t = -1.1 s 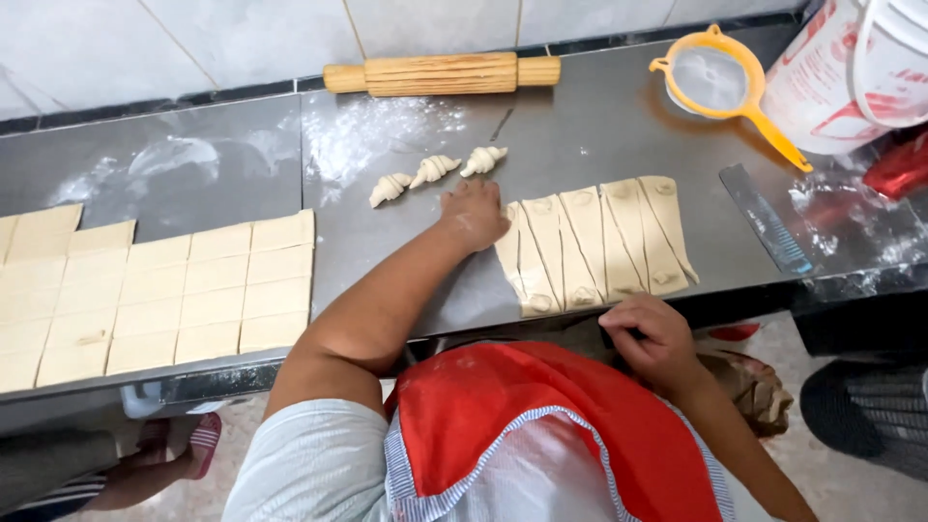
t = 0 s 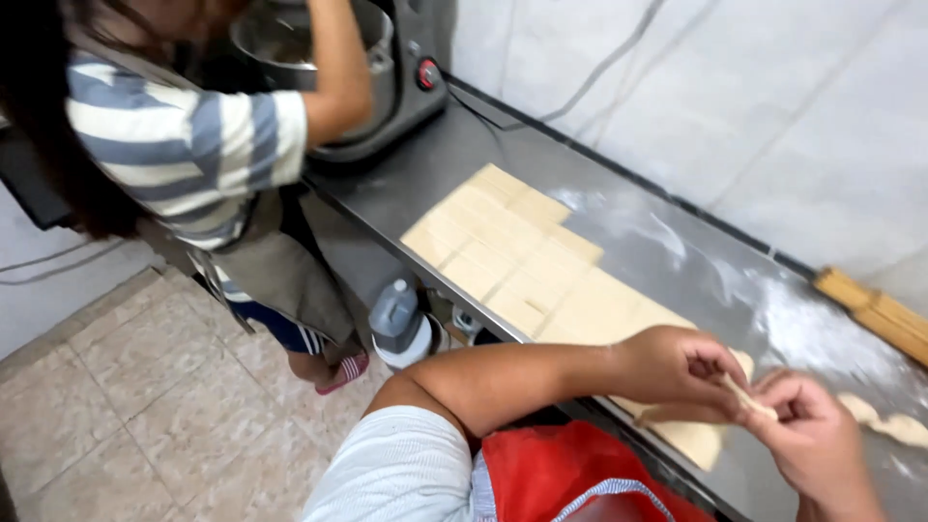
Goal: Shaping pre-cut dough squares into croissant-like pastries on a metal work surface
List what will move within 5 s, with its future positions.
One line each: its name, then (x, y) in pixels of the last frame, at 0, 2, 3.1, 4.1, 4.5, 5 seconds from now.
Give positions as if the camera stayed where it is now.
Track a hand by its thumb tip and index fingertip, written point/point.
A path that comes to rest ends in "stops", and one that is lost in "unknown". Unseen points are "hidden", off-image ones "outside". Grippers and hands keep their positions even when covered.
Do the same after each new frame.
dough triangle (croissant): (748, 399) hidden (783, 454) (792, 461) (780, 464) (795, 469)
left hand: (738, 411)/(744, 390) (548, 279)/(564, 271) (795, 425)/(793, 417) (784, 460)/(792, 423) (842, 462)/(833, 410) (767, 511)/(790, 455)
right hand: (738, 412)/(759, 411) (673, 300)/(681, 281) (809, 438)/(811, 433) (817, 491)/(823, 452) (793, 444)/(840, 416) (808, 496)/(835, 460)

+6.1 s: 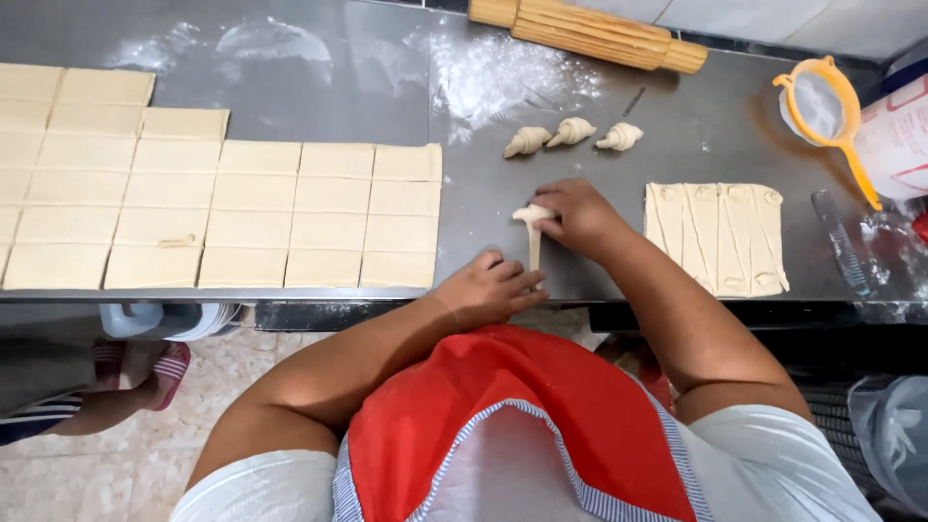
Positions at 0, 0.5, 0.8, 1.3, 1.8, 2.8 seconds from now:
dough triangle (croissant): (534, 220) (528, 215) (531, 211) (530, 197) (540, 247) (532, 297)
left hand: (517, 291)/(543, 292) (518, 291)/(544, 289) (521, 292)/(547, 290) (522, 293)/(547, 288) (517, 294)/(538, 269) (510, 281)/(521, 253)
right hand: (530, 225)/(529, 202) (530, 222)/(529, 205) (528, 222)/(521, 192) (534, 204)/(530, 181) (546, 251)/(541, 232) (526, 316)/(533, 285)

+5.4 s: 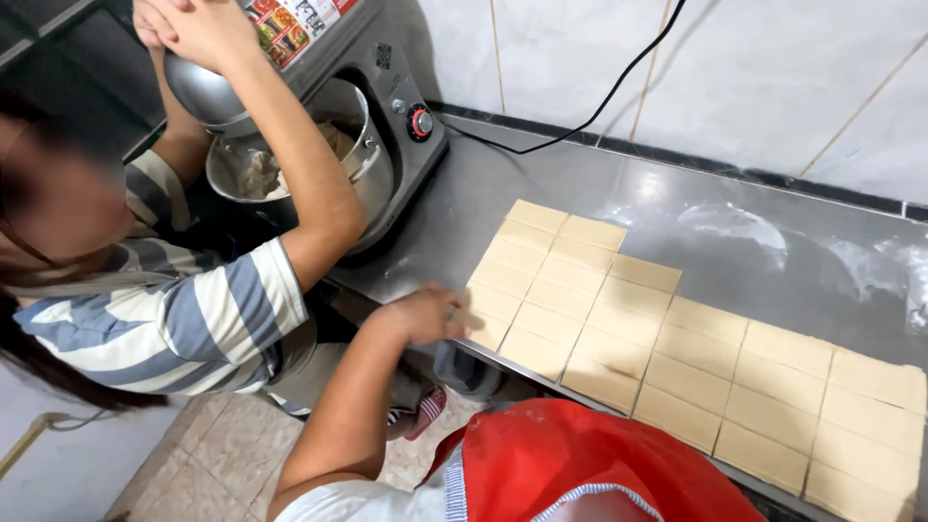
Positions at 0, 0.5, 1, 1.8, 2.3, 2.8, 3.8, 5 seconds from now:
left hand: (467, 327)/(455, 303) (488, 284)/(493, 258) (471, 212)/(470, 211) (434, 274)/(430, 280) (373, 288)/(371, 294) (369, 293)/(372, 294) (581, 495)/(587, 498) outside

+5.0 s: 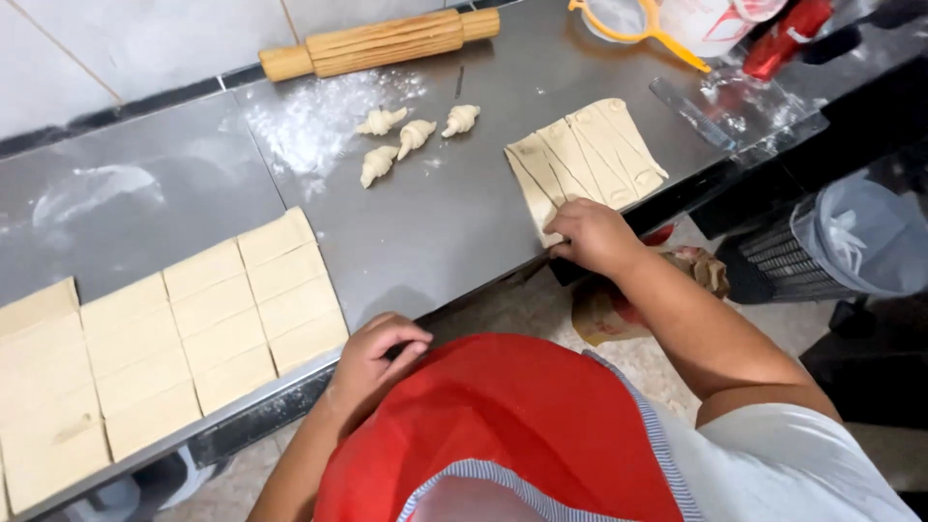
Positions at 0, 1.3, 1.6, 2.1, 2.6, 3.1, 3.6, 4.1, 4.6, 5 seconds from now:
dough triangle (croissant): (544, 210) (475, 244) (476, 262) (486, 286) (442, 240) (439, 242) (443, 246) stops
left hand: (423, 344)/(426, 342) (497, 275)/(470, 238) (479, 270)/(466, 255) (497, 293)/(482, 273) (426, 213)/(417, 203) (423, 215)/(422, 209) (445, 257)/(420, 212) (455, 219)/(423, 176) (475, 278)/(427, 214) (463, 286)/(418, 226)
right hand: (555, 256)/(550, 232) (485, 256)/(483, 230) (486, 269)/(485, 245) (486, 276)/(490, 260) (435, 213)/(437, 203) (436, 208)/(433, 198) (457, 248)/(444, 205) (437, 229)/(421, 180) (467, 277)/(448, 220) (475, 270)/(463, 215)

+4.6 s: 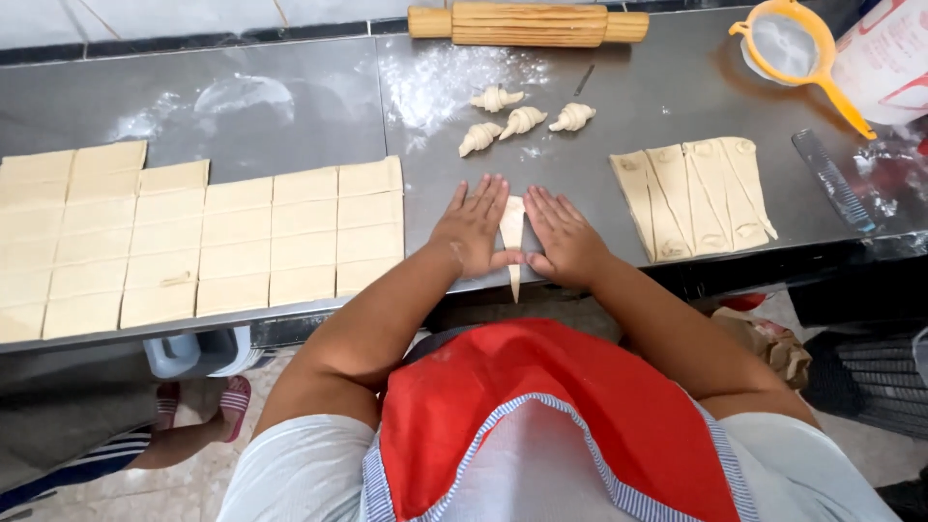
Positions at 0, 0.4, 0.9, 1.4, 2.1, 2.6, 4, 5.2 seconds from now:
dough triangle (croissant): (512, 229) (513, 226) (513, 237) (503, 215) (501, 207) (496, 211) (513, 264) hidden
left hand: (531, 260)/(507, 187) (517, 263)/(495, 195) (511, 289)/(510, 231) (498, 286)/(514, 270) (503, 273)/(510, 264) (505, 277)/(511, 274) (496, 287)/(513, 251) (472, 162)/(462, 139)
right hand: (524, 258)/(525, 199) (534, 254)/(541, 198) (523, 241)/(517, 206) (507, 218)/(509, 198) (505, 211)/(500, 189) (511, 205)/(509, 194) (529, 300)/(520, 300) (663, 166)/(653, 151)

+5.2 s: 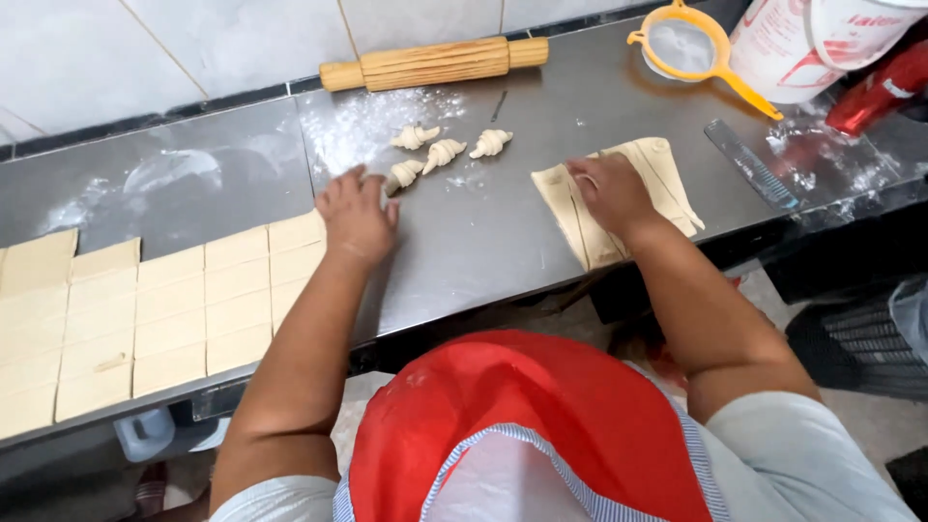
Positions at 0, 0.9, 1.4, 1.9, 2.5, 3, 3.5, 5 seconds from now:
dough triangle (croissant): (558, 200) (537, 237) (503, 198) (488, 222) (468, 254) (452, 233) (452, 233) (450, 246)
left hand: (396, 204)/(383, 184) (541, 239)/(522, 212) (514, 204)/(502, 185) (500, 229)/(490, 213) (463, 246)/(452, 214) (430, 205)/(429, 205) (446, 240)/(430, 204) (447, 293)/(443, 251)
right hand: (581, 179)/(570, 167) (546, 231)/(535, 213) (521, 202)/(508, 170) (503, 215)/(499, 201) (476, 232)/(462, 216) (457, 202)/(455, 196) (474, 239)/(460, 202) (441, 223)/(437, 207)

